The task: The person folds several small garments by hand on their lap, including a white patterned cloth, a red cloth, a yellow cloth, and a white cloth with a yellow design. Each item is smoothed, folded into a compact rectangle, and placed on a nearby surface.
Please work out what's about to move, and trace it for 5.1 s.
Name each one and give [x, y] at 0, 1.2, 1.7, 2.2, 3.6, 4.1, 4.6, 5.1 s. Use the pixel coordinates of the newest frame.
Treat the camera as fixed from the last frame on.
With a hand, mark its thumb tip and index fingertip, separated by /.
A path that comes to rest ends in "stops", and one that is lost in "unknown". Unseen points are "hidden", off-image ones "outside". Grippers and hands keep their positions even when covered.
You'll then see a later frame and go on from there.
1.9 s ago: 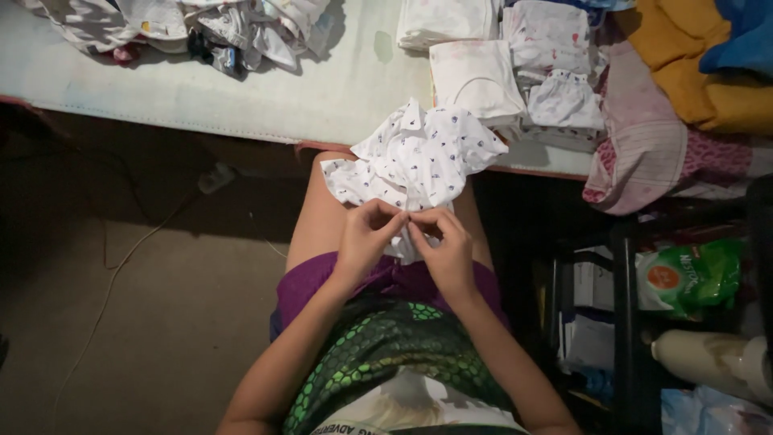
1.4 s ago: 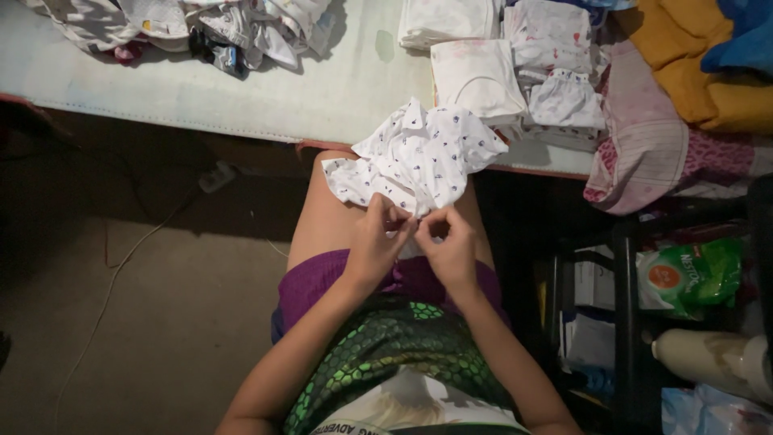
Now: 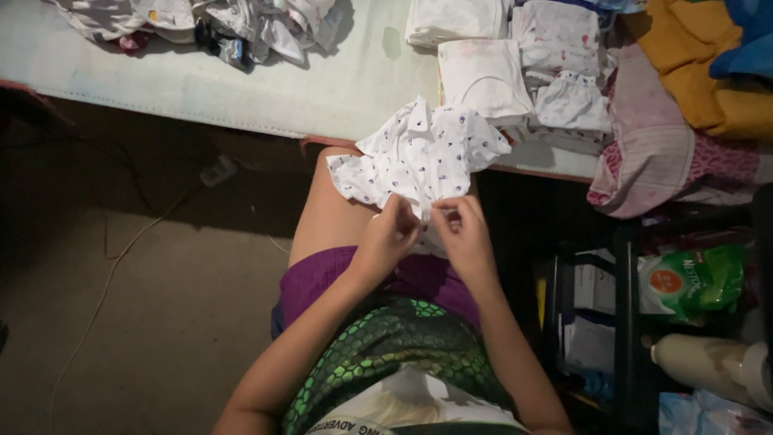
white patterned baby shirt: [419, 164] [420, 178] [420, 175] [420, 176] [420, 177] [421, 178] [419, 182] [415, 194]
left hand: [421, 230]/[410, 215] [416, 212]/[409, 207] [422, 208]/[417, 205] [424, 210]/[417, 207] [419, 209]/[423, 206] [426, 211]/[420, 212] [419, 213]/[417, 191] [410, 209]/[411, 198]
right hand: [432, 211]/[436, 206] [432, 208]/[433, 204] [428, 211]/[427, 204] [425, 215]/[426, 208] [430, 213]/[433, 210] [430, 216]/[433, 222] [418, 220]/[432, 214] [427, 202]/[432, 194]

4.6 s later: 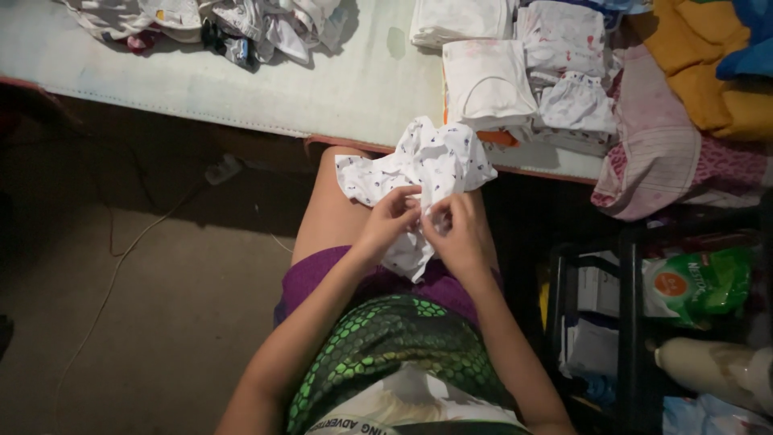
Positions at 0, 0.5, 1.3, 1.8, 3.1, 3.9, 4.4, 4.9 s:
white patterned baby shirt: [423, 180] [419, 191] [426, 189] [426, 181] [424, 184] [422, 191] [422, 216] [431, 201]
left hand: [423, 210]/[421, 188] [414, 206]/[415, 195] [425, 198]/[421, 193] [431, 197]/[428, 196] [431, 197]/[431, 199] [429, 218]/[427, 214] [404, 178]/[410, 171] [390, 140]/[391, 146]
right hand: [422, 218]/[436, 212] [431, 200]/[436, 191] [445, 197]/[447, 200] [438, 198]/[444, 190] [430, 203]/[434, 195] [438, 204]/[449, 196] [465, 188]/[472, 176] [519, 175]/[519, 174]

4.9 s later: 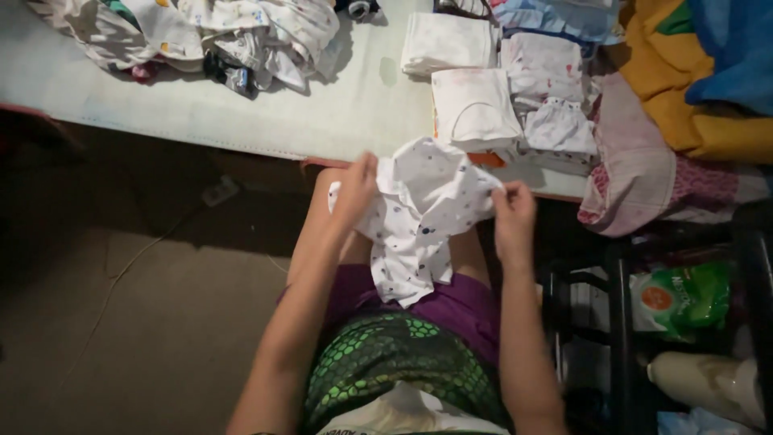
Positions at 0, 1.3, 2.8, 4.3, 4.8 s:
white patterned baby shirt: [417, 217] [425, 221] [419, 239] [405, 239] [419, 224]
left hand: [376, 161]/[377, 167] [398, 174]/[414, 174] [445, 169]/[452, 187] [406, 225]/[405, 181] [382, 196]/[378, 182]
right hand: [497, 192]/[497, 191] [465, 192]/[463, 192] [477, 224]/[474, 215] [449, 236]/[452, 218] [481, 211]/[474, 199]

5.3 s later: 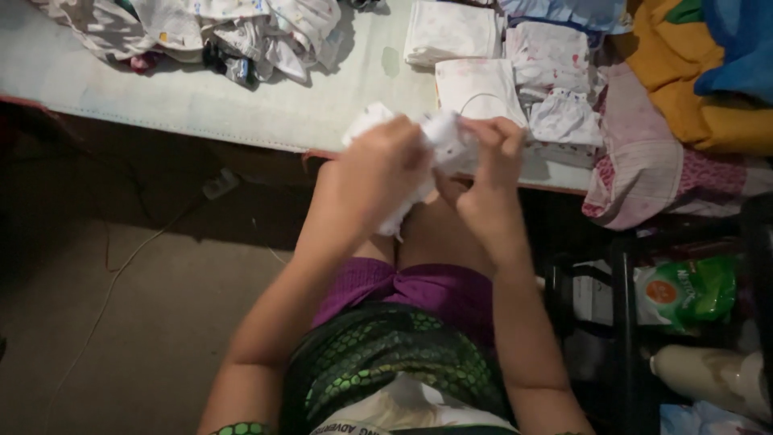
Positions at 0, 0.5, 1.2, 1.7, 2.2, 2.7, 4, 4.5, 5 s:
white patterned baby shirt: [425, 155] [443, 200] [434, 222] [433, 182] [493, 152] [498, 168] [425, 77] [396, 198] [394, 200]
left hand: [418, 166]/[412, 161] [433, 156]/[456, 134] [456, 167]/[469, 151] [412, 165]/[416, 160] [397, 168]/[393, 179] [388, 204]/[392, 178] outside/[283, 32] [316, 203]/[318, 208] [331, 197]/[319, 204]
right hand: [435, 170]/[464, 121] [494, 178]/[484, 177] [533, 196]/[498, 182] [518, 137]/[521, 138] [586, 90]/[592, 99] [609, 108]/[609, 118] [569, 64]/[578, 59] [475, 245]/[481, 235] [463, 215]/[470, 204]

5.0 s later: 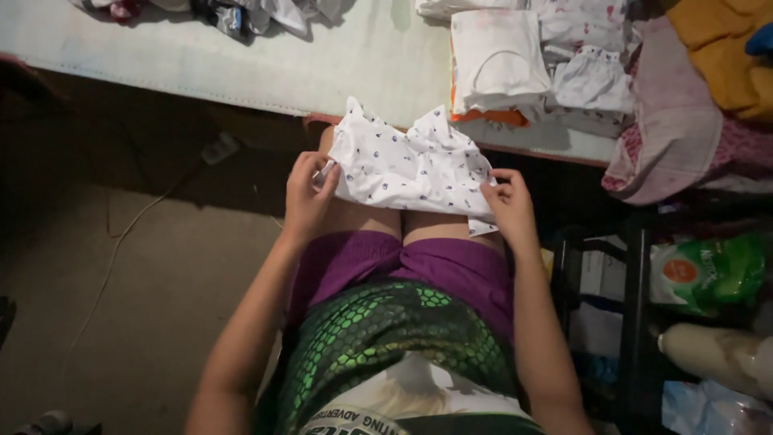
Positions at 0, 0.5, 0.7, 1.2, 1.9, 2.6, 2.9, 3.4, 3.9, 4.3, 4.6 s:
white patterned baby shirt: [408, 169] [410, 176] [410, 176] [409, 179] [416, 181] [415, 176] [414, 177] [413, 179] [407, 175] [405, 186] [411, 191]
left hand: [340, 166]/[328, 173] [339, 167]/[335, 164] [335, 172]/[331, 168] [348, 175]/[337, 166] [352, 179]/[350, 173] [365, 226]/[368, 200] [359, 216]/[357, 212] [387, 224]/[380, 209] [366, 198]/[353, 155] [364, 140]/[341, 122] [422, 131]/[417, 105]
right hand: [483, 185]/[490, 174] [494, 206]/[491, 196] [493, 209]/[484, 201] [473, 172]/[483, 183] [504, 173]/[506, 175] [507, 226]/[508, 211] [498, 229]/[502, 212] [497, 207]/[503, 190] [431, 203]/[441, 170] [440, 142]/[453, 134] [452, 132]/[453, 129]

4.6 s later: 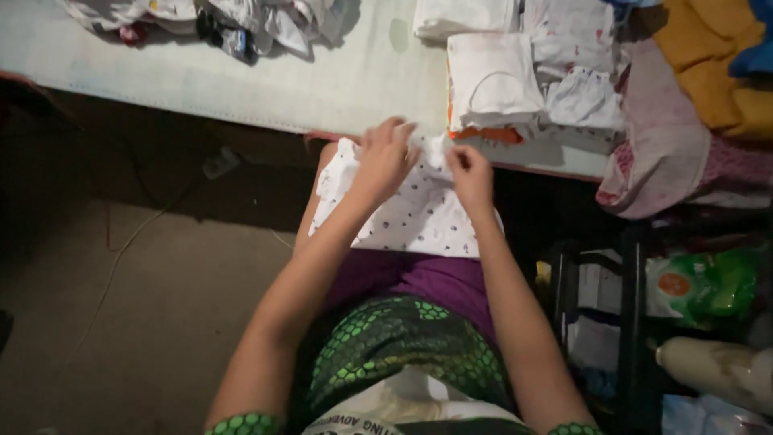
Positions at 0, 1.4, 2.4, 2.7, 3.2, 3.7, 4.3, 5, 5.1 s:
white patterned baby shirt: [408, 208] [412, 207] [416, 187] [416, 186] [414, 185] [409, 177] [408, 197] [417, 203] [411, 203]
left hand: [419, 150]/[414, 125] [418, 174]/[412, 169] [353, 125]/[350, 126] [356, 119]/[351, 117] [358, 149]/[345, 140] [439, 241]/[487, 213] [458, 262]/[479, 241] [386, 166]/[389, 141] [367, 157]/[365, 141]
right hand: [448, 151]/[449, 148] [482, 146]/[479, 150] [504, 128]/[495, 136] [512, 127]/[502, 134] [518, 127]/[513, 122] [474, 122]/[480, 116] [472, 125]/[481, 117] [492, 140]/[488, 132] [497, 140]/[491, 136]

